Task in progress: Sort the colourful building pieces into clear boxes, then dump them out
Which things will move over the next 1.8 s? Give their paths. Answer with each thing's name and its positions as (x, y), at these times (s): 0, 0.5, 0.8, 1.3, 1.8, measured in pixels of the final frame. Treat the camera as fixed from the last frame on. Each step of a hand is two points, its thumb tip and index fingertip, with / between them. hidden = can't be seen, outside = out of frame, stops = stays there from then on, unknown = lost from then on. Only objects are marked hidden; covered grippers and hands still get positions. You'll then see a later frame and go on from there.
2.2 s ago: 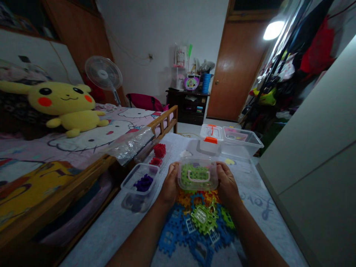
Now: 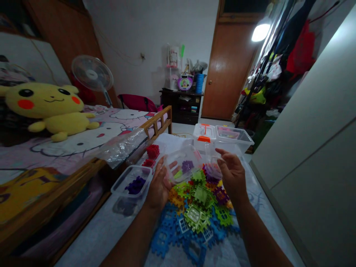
small clear box with pink latches: (181, 165) (188, 177) (188, 179) (188, 173) (186, 170)
clear lid with handle: (214, 161) (192, 174) (190, 174) (188, 169) (186, 166)
left hand: (166, 164)/(165, 156) (175, 170)/(181, 160) (187, 182)/(182, 160) (174, 170)/(177, 155) (170, 167)/(169, 157)
right hand: (218, 160)/(220, 161) (206, 170)/(196, 168) (200, 175)/(191, 169) (210, 159)/(202, 162) (209, 159)/(202, 162)

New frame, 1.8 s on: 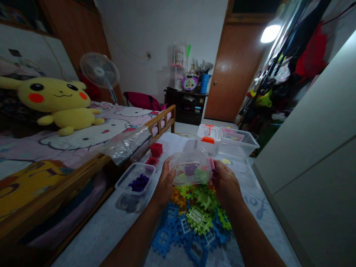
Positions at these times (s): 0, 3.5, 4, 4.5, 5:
small clear box with pink latches: (191, 171) (190, 136) stops
clear lid with handle: (190, 166) (191, 131) stops
bunch of green building pieces: (202, 196) (202, 196) (209, 187) (194, 193) (172, 182)
left hand: (174, 167)/(173, 156) (193, 141)/(189, 140) (203, 193)/(207, 175) (186, 193)/(190, 172) (149, 194)/(151, 181)
right hand: (214, 161)/(207, 163) (228, 172)/(229, 172) (206, 194)/(202, 170) (203, 199)/(194, 174) (201, 186)/(199, 173)

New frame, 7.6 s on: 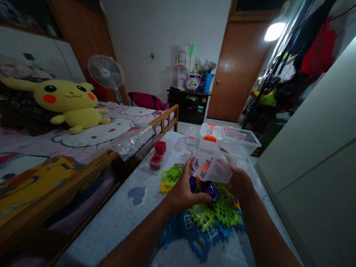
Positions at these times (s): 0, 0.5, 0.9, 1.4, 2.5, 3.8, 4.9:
open clear plastic tub: (212, 166) (189, 168) (150, 175) (138, 179) (134, 181) stops
clear clamshell container: (157, 156) (157, 156) (157, 156) (157, 156) (159, 150) (182, 152) (191, 166)
bunch of red building pieces: (159, 154) (159, 154) (159, 154) (159, 154) (160, 145) (180, 153) (193, 164)
left hand: (210, 198)/(194, 158) (188, 180)/(180, 156) (147, 189)/(151, 165) (144, 185)/(135, 168) (162, 155)/(164, 153) (179, 144)/(176, 140) (179, 156)/(180, 155)
right hand: (231, 164)/(221, 149) (210, 170)/(207, 159) (212, 165)/(213, 162) (212, 167)/(212, 165) (211, 168)/(210, 165) (182, 155)/(189, 157) (204, 168)/(207, 168)

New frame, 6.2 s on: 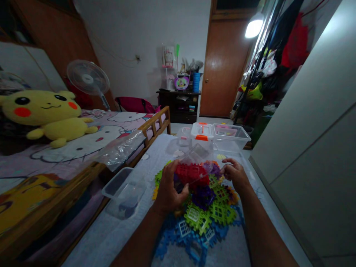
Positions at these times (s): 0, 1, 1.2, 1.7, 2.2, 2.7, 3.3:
clear clamshell container: (195, 166) (180, 159) (180, 158) (185, 160) (185, 162) (182, 164) (181, 162)
bunch of red building pieces: (192, 175) (197, 190) stops
left hand: (185, 184)/(179, 161) (172, 168)/(148, 156) (169, 167)/(142, 157) (167, 166)/(160, 157) (173, 168)/(167, 158) stops
right hand: (225, 170)/(224, 162) (222, 159)/(222, 154) (217, 159)/(217, 153) (207, 158)/(208, 156) (203, 161)/(203, 163) (199, 162)/(199, 162) (197, 163)/(200, 167)

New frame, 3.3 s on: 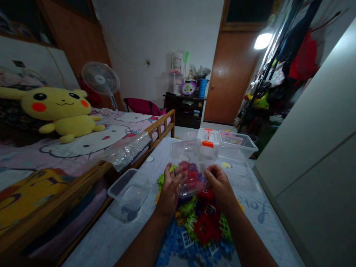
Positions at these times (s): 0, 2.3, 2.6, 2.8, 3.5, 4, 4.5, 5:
open clear plastic tub: (130, 194) (130, 194) (130, 194) (130, 194) (130, 189) (151, 164) (165, 147) (163, 146)
clear clamshell container: (189, 168) hidden (173, 143) (178, 137) (174, 140) stops
right hand: (205, 170)/(207, 175) (236, 176)/(239, 176) (236, 176)/(238, 176) (236, 176)/(238, 176) (236, 178)/(238, 176) (235, 178)/(236, 177) (226, 176)/(227, 173) (226, 177)/(226, 174)

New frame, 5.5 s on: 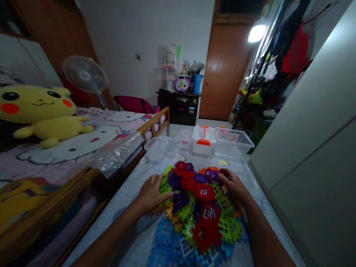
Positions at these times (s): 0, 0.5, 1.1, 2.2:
bunch of green building pieces: (166, 183) (165, 183) (166, 176) (166, 176)
bunch of red building pieces: (202, 197) (200, 206) (202, 201) (191, 190)
left hand: (171, 192)/(166, 176) (195, 241)/(187, 185) (175, 195)/(177, 186) (164, 185)/(165, 181)
right hand: (218, 174)/(217, 171) (196, 200)/(199, 167) (207, 178)/(208, 168) (184, 161)/(186, 159)

